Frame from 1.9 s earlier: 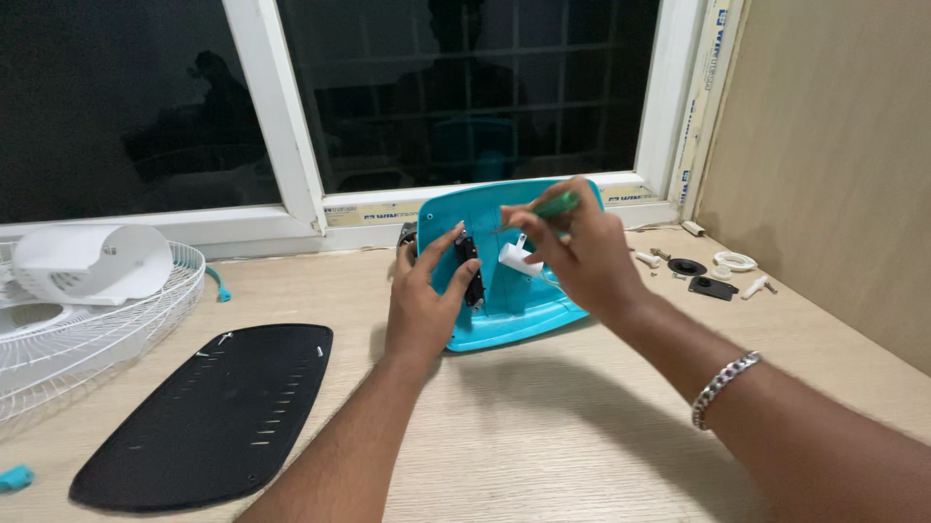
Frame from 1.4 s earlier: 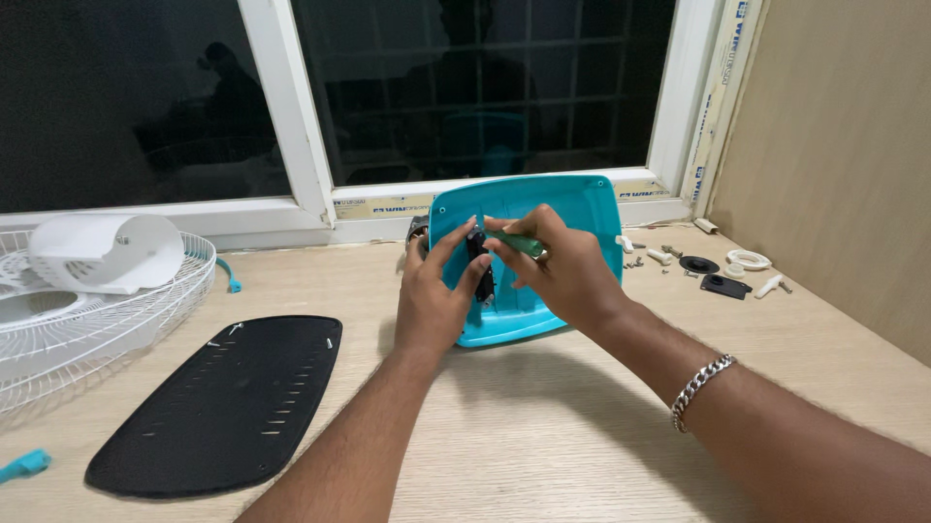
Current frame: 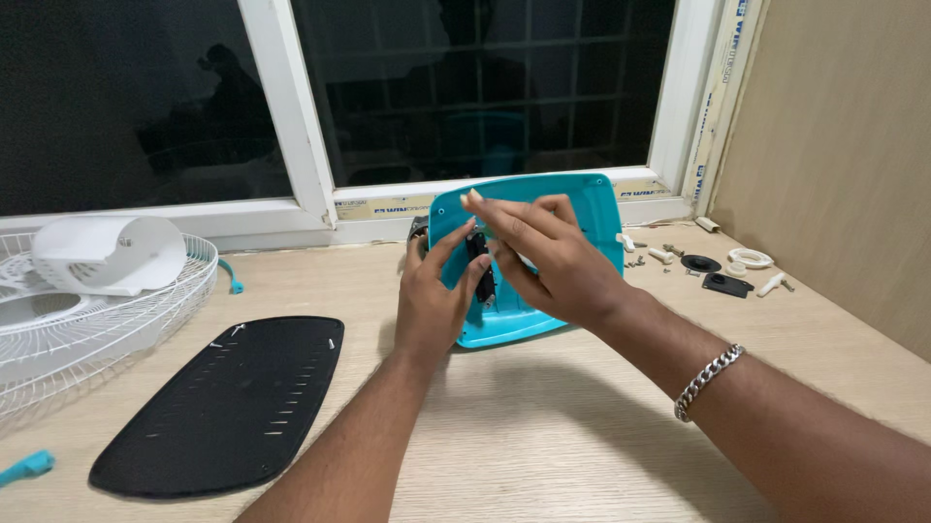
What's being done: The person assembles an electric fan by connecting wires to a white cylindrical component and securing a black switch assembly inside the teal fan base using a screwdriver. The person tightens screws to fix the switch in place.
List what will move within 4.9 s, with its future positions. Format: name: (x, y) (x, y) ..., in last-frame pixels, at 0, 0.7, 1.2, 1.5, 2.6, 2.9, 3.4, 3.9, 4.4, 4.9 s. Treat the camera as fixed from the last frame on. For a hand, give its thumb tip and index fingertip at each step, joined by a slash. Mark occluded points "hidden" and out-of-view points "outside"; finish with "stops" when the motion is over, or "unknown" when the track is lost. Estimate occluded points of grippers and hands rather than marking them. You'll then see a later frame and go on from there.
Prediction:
right hand: (491, 255)/(469, 210) (485, 247)/(471, 203) (480, 260)/(460, 230) (499, 252)/(476, 237) (497, 251)/(476, 214) (489, 256)/(470, 223) (484, 260)/(464, 221) (478, 251)/(458, 222) (478, 251)/(465, 239) (486, 257)/(457, 231)

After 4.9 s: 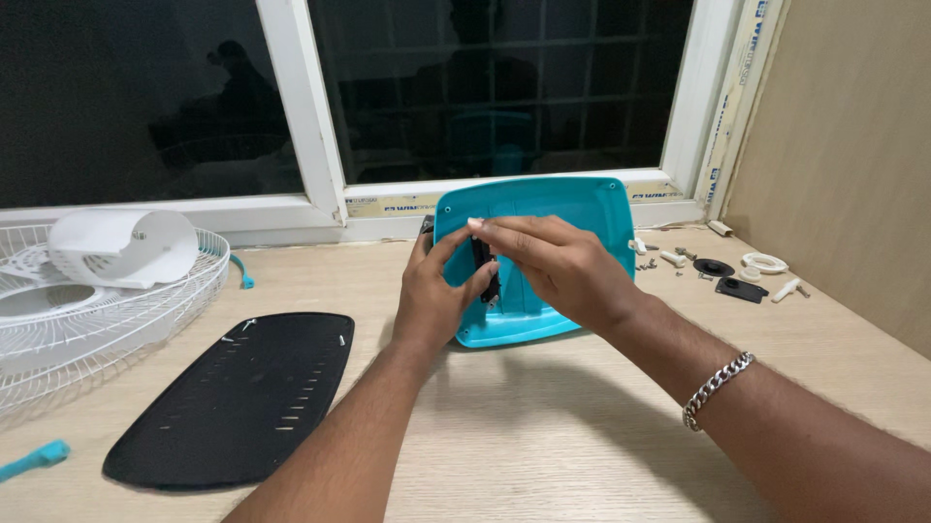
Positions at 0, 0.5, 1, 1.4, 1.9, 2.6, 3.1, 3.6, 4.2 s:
right hand: (500, 255)/(473, 229) (511, 239)/(491, 187) (499, 241)/(474, 216) (499, 244)/(471, 215) (514, 244)/(494, 226) (501, 256)/(478, 235) (501, 251)/(482, 228) (509, 253)/(478, 228) (504, 261)/(497, 251)

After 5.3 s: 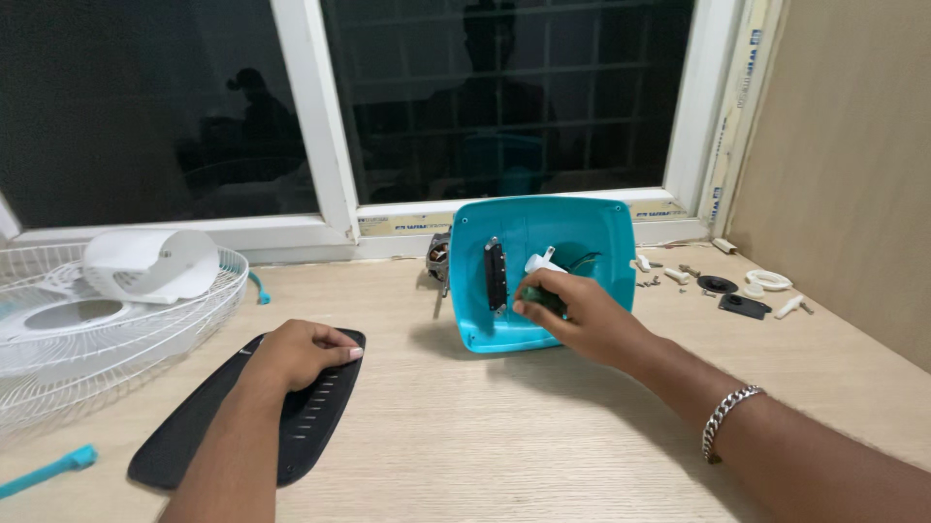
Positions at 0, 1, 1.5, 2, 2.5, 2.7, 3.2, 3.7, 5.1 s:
green-handled screwdriver: (540, 298) (577, 271) (573, 279) (528, 312) (529, 306) (527, 306) (536, 305) (545, 280) (530, 312)
small silver screw: hidden (537, 267) (524, 285) (513, 302) (504, 316) (505, 316) hidden hidden hidden
left hand: (357, 356)/(350, 351) (532, 264)/(536, 266) (508, 264)/(508, 262) (488, 295)/(474, 288) (494, 311)/(485, 299) (498, 314)/(488, 302) (505, 326)/(505, 308) (513, 325)/(508, 313) (496, 321)/(490, 304)
right hand: (518, 312)/(517, 301) (538, 275)/(534, 272) (537, 286)/(531, 278) (508, 324)/(498, 317) (514, 317)/(509, 320) (512, 316)/(510, 319) (511, 317)/(521, 319) (531, 286)/(525, 294) (514, 324)/(529, 315)

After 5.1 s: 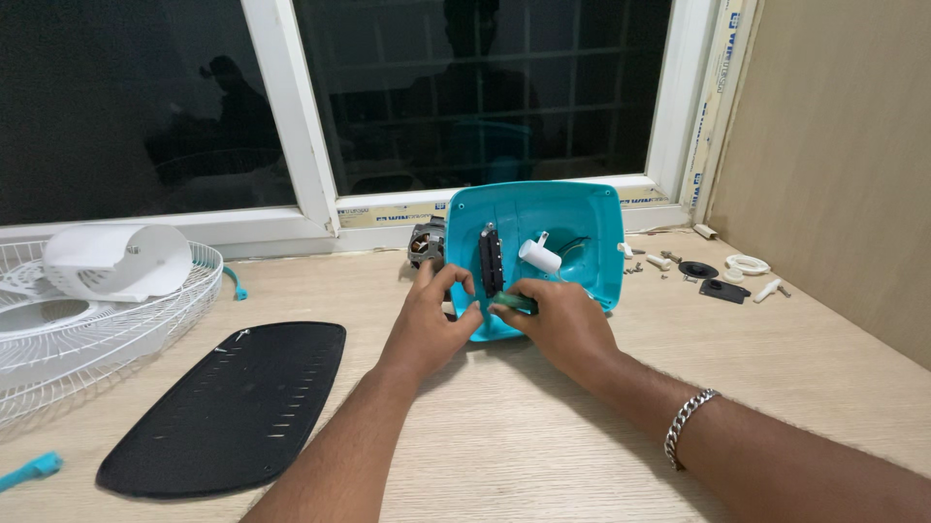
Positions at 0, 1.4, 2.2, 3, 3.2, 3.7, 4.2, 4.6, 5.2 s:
green-handled screwdriver: (511, 301) (509, 306) (509, 306) (508, 310) (508, 308) (516, 291) (526, 269) (533, 269) (540, 264)
black switch assembly: (490, 261) (489, 262) (488, 262) (490, 262) (488, 262) (487, 262) (488, 255) (473, 244) (472, 250)
left hand: (477, 311)/(470, 293) (478, 309)/(472, 289) (477, 311)/(471, 289) (476, 311)/(472, 290) (476, 312)/(472, 289) (491, 314)/(478, 292) (505, 313)/(489, 294) (474, 290)/(466, 278) (477, 296)/(466, 278)
right hand: (495, 313)/(510, 304) (495, 319)/(514, 302) (500, 323)/(518, 304) (505, 322)/(506, 298) (504, 328)/(502, 296) (503, 300)/(515, 292) (510, 287)/(510, 276) (514, 281)/(514, 269) (521, 276)/(526, 258)

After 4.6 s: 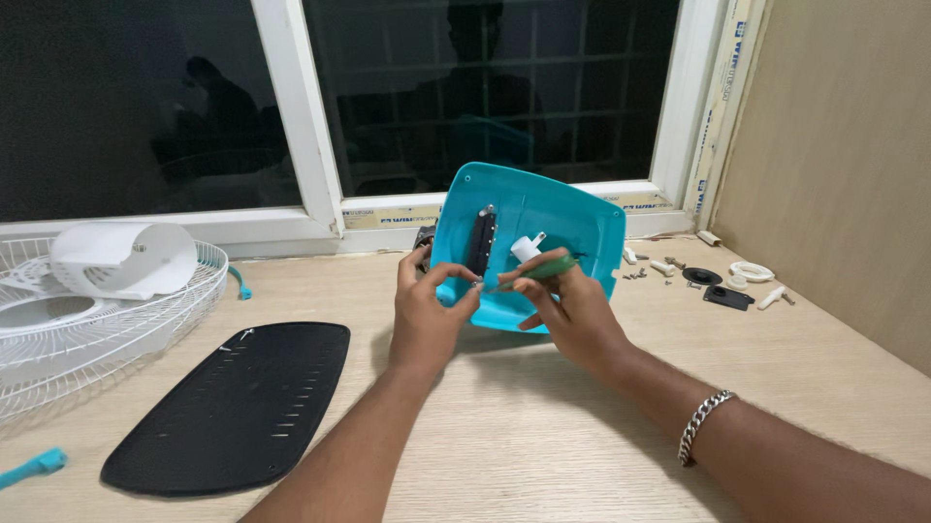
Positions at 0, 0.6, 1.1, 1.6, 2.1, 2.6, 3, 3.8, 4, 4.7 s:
teal fan base: (527, 250) (526, 256) (534, 265) (510, 227) (518, 226) (525, 232) (531, 239) (534, 246) (535, 250) (512, 238)
green-handled screwdriver: (540, 272) (547, 266) (543, 277) (552, 283) (551, 281) (559, 280) (545, 286) (507, 278) (505, 288) (506, 268)
black switch assembly: (480, 245) (480, 252) (489, 262) (468, 248) (477, 243) (484, 248) (488, 247) (490, 251) (494, 248) (468, 245)
small silver screw: (479, 286) (480, 291) (487, 285) (494, 278) (500, 276) (507, 280) hidden hidden hidden (481, 285)
left hand: (481, 291)/(473, 279) (483, 297)/(473, 279) (497, 317)/(498, 301) (495, 289)/(487, 273) (503, 288)/(499, 272) (514, 286)/(504, 273) (510, 295)/(505, 284) (503, 297)/(501, 295) (505, 299)/(501, 293) (497, 295)/(480, 283)
right hand: (521, 283)/(521, 271) (527, 278)/(533, 260) (520, 291)/(526, 281) (520, 290)/(535, 274) (518, 289)/(536, 272) (521, 285)/(538, 270) (514, 294)/(534, 278) (518, 300)/(505, 257) (510, 309)/(495, 276) (518, 284)/(517, 254)

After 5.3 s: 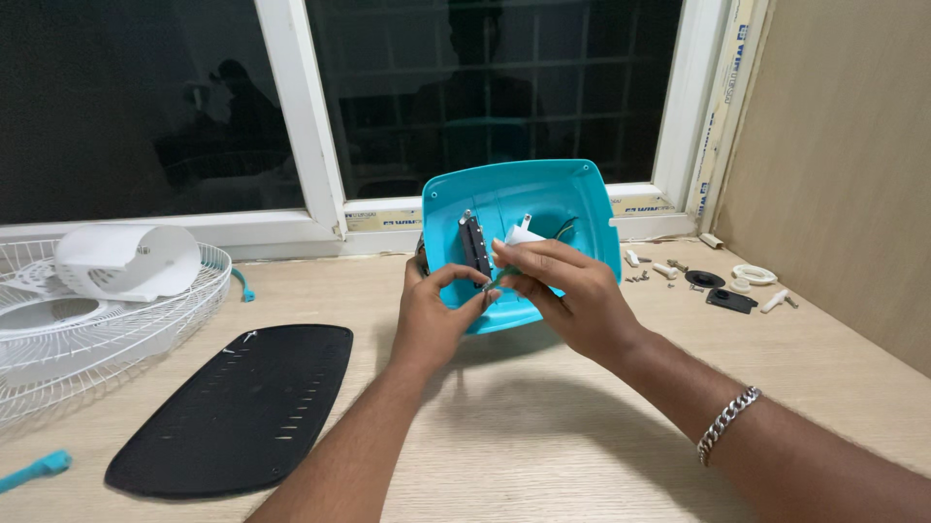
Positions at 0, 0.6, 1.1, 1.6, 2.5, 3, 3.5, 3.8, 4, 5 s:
left hand: (500, 295)/(483, 283) (503, 298)/(486, 285) (498, 297)/(483, 282) (504, 302)/(490, 284) (501, 297)/(481, 266) (497, 298)/(474, 268) (501, 304)/(485, 273) (493, 298)/(476, 266) stops
right hand: (513, 286)/(492, 243) (513, 292)/(489, 253) (514, 291)/(495, 245) (513, 289)/(497, 242) (514, 289)/(501, 241) (516, 287)/(493, 236) (504, 296)/(490, 237) (510, 294)/(506, 265) (514, 295)/(502, 265) (495, 303)/(483, 274)

